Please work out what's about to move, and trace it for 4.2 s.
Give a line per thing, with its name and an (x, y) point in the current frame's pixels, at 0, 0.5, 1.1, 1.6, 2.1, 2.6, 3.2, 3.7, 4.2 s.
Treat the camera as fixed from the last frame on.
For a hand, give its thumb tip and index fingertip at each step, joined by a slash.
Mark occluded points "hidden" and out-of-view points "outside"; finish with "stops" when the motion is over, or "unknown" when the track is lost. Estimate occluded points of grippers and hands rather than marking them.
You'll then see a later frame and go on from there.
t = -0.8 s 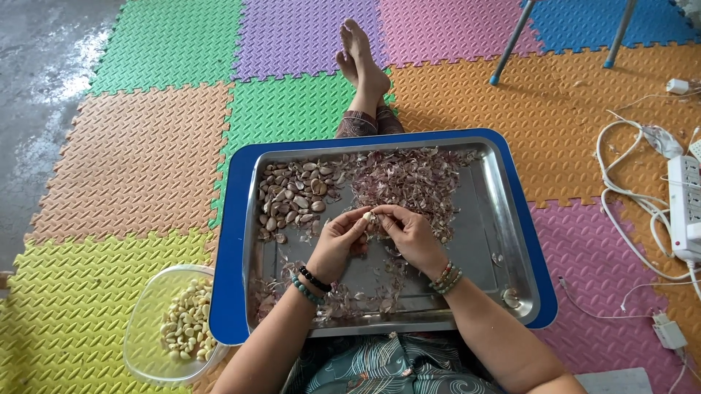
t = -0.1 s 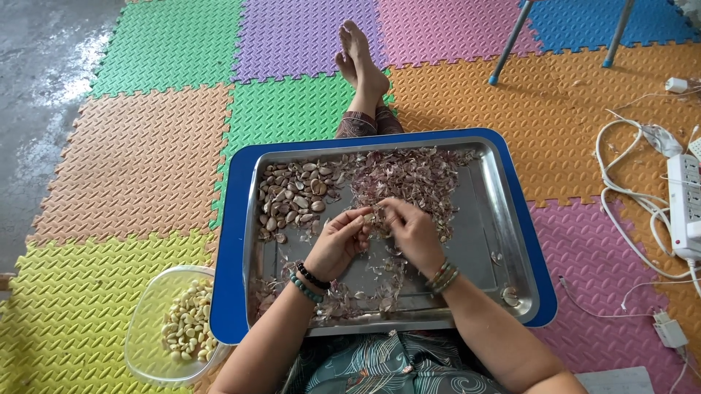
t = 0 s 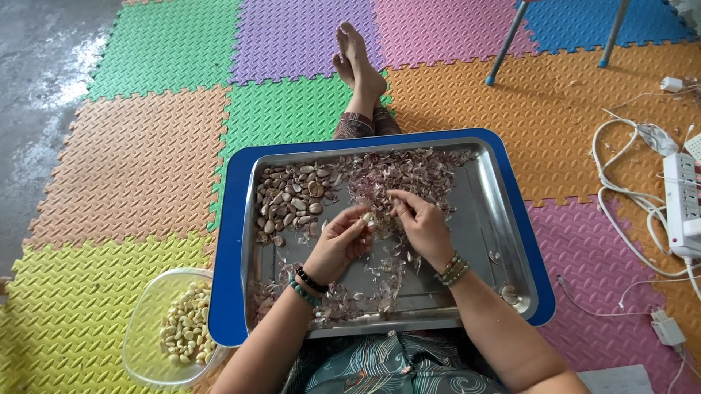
left hand: (363, 222)/(370, 208) (360, 217)/(359, 208) (368, 223)/(361, 208) (369, 226)/(361, 214) (369, 227)/(367, 213) (368, 226)/(364, 212) (365, 222)/(364, 215) (368, 224)/(366, 221) (377, 235)/(378, 231)
right hand: (395, 205)/(388, 196) (381, 217)/(372, 208) (374, 225)/(366, 217) (376, 224)/(367, 217) (381, 216)/(373, 210) (375, 222)/(367, 218) (374, 220)/(366, 209) (375, 219)/(366, 214) (391, 206)/(386, 199)

